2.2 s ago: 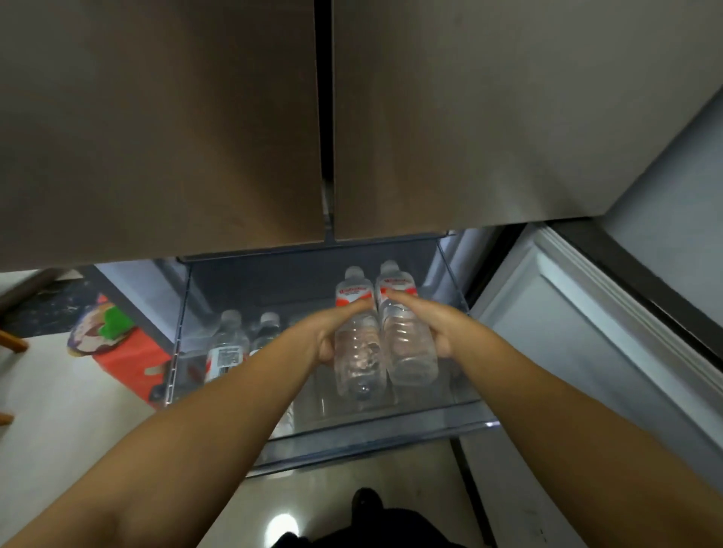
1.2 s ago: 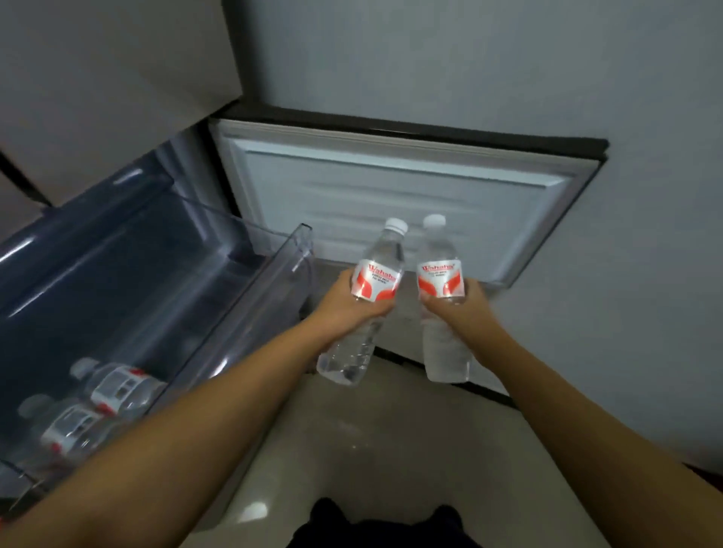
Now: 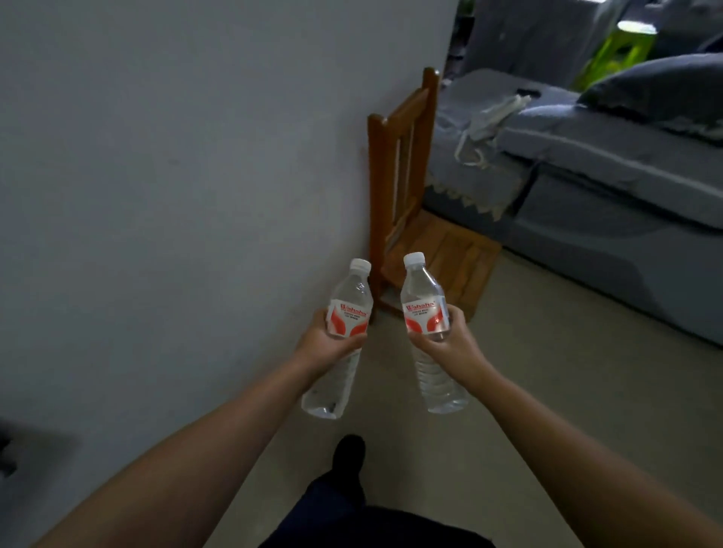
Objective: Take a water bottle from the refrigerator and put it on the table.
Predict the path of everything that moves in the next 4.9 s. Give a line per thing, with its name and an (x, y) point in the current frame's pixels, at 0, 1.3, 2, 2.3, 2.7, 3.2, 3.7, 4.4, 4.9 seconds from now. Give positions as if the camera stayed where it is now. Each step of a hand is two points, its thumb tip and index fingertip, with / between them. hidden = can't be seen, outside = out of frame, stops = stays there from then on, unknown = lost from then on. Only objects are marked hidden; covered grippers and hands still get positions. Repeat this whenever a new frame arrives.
clear water bottle with red label: (340, 339) (712, 283) outside outside outside outside hidden hidden hidden
clear water bottle with red label: (430, 334) outside outside outside outside outside outside hidden outside
left hand: (367, 335)/(345, 316) outside outside outside outside outside unknown
right hand: (409, 332)/(433, 303) outside outside outside outside outside unknown

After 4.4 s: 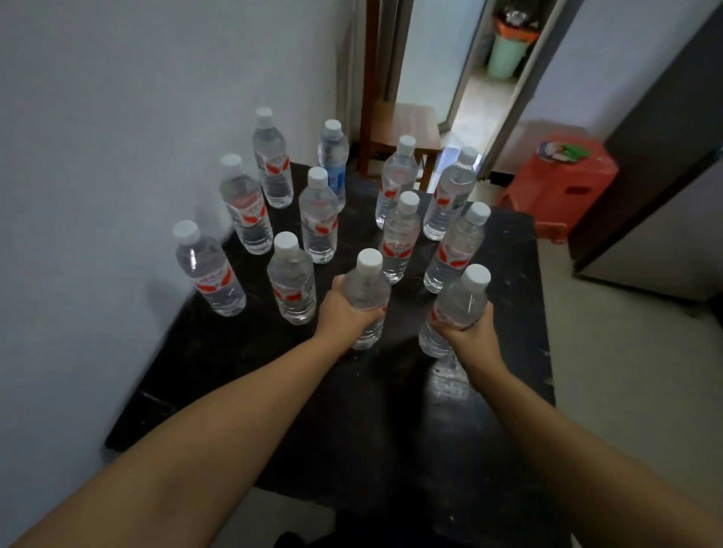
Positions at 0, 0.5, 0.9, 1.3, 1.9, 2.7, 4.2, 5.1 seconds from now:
clear water bottle with red label: (365, 299) (379, 299) (382, 302) (382, 302) (382, 302) hidden hidden hidden
left hand: (386, 310)/(356, 281) (399, 312)/(375, 277) (372, 331)/(342, 296) (279, 367)/(281, 369) outside outside outside outside
right hand: (430, 325)/(465, 295) (435, 321)/(469, 297) (441, 343)/(476, 326) (371, 361)/(370, 352) (126, 512)/(133, 505) outside unknown

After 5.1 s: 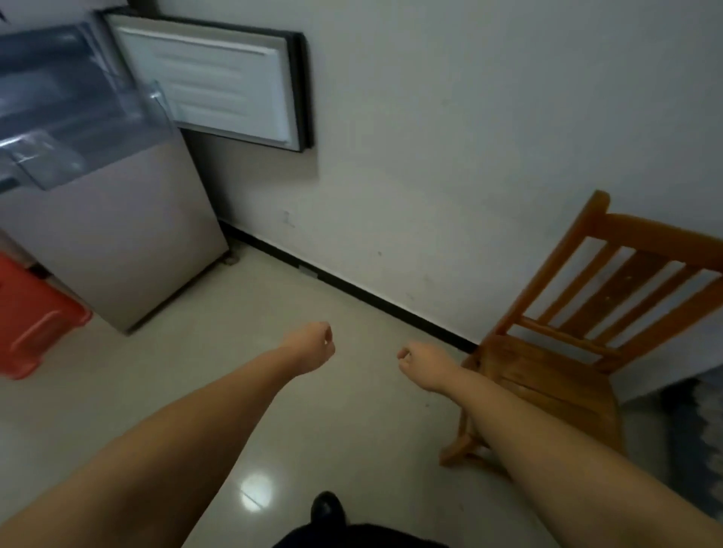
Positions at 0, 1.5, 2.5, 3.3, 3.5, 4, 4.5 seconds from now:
clear water bottle with red label: hidden outside (21, 153) (42, 158) (46, 165) (47, 132) (32, 90)
clear water bottle with red label: hidden (13, 97) (42, 133) (73, 132) (77, 131) (66, 107) (65, 75)
left hand: (332, 338)/(328, 336) (77, 123)/(83, 130) (37, 142)/(6, 153) (48, 145)/(14, 155) (59, 149)/(42, 172) (52, 116)/(55, 135) (20, 73)/(45, 86)
right hand: (403, 359)/(405, 363) (105, 127)/(109, 135) (32, 136)/(45, 142) (65, 135)/(74, 136) (68, 131)/(78, 137) (59, 97)/(64, 109) (66, 73)/(60, 79)

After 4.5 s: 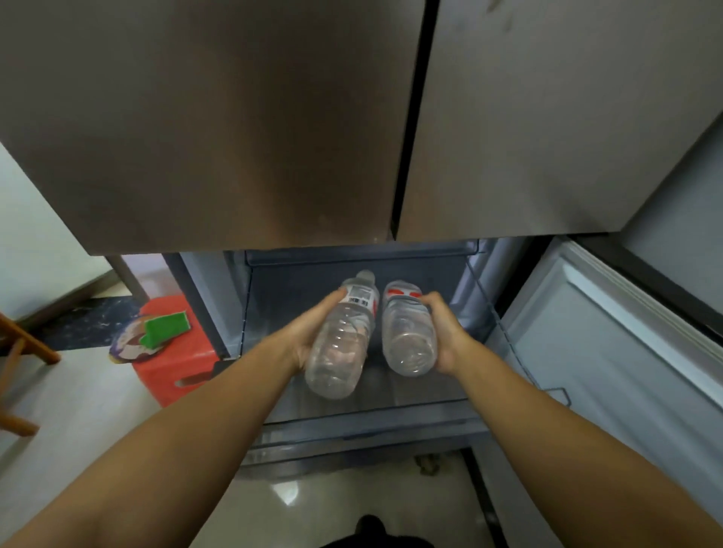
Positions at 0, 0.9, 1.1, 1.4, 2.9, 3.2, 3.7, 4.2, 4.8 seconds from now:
clear water bottle with red label: (343, 337) (405, 502) outside outside hidden hidden hidden hidden hidden
clear water bottle with red label: (408, 328) outside outside outside hidden hidden hidden hidden hidden
left hand: (352, 290)/(370, 314) (451, 506)/(438, 451) outside/(507, 512) outside unknown
right hand: (412, 300)/(398, 314) (471, 539)/(512, 498) outside outside unknown

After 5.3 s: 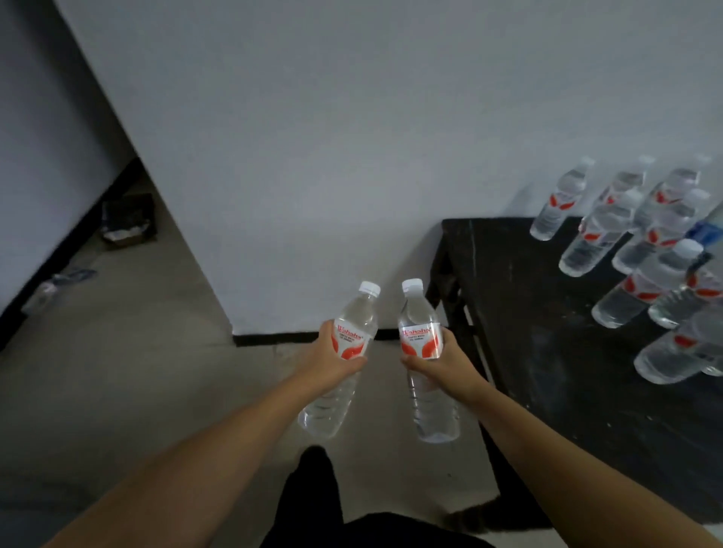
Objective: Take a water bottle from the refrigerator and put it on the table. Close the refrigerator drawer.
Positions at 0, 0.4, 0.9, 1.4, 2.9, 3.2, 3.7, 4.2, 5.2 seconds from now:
clear water bottle with red label: (341, 359) (385, 253) (483, 213) (520, 201) (512, 199) (512, 199) hidden hidden hidden
clear water bottle with red label: (426, 360) (445, 281) (526, 238) (544, 231) (545, 231) (545, 231) hidden hidden hidden
left hand: (369, 359)/(346, 325) (405, 260)/(397, 237) (494, 226)/(491, 211) (526, 216)/(522, 199) (448, 230)/(444, 230) (377, 230)/(372, 224) (197, 307)/(185, 298) (29, 467)/outside unknown
right hand: (400, 361)/(420, 333) (426, 276)/(459, 265) (508, 239)/(542, 233) (526, 233)/(562, 231) (474, 241)/(473, 245) (419, 240)/(419, 243) (250, 269)/(246, 268) (80, 374)/(72, 378) outside

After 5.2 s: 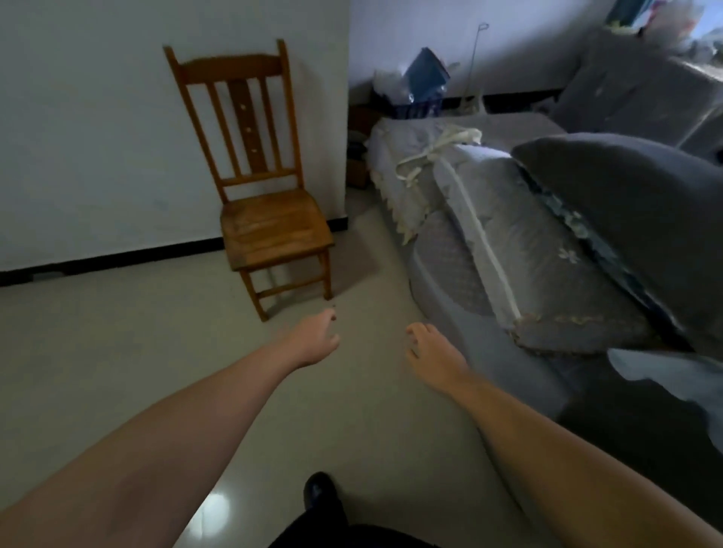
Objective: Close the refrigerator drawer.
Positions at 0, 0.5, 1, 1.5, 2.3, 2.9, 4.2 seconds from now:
left hand: (339, 333)/(335, 314) (218, 272)/(213, 266) (136, 207)/(127, 206) outside outside outside outside
right hand: (407, 347)/(406, 330) (283, 259)/(282, 251) (177, 184)/(172, 185) outside outside outside outside

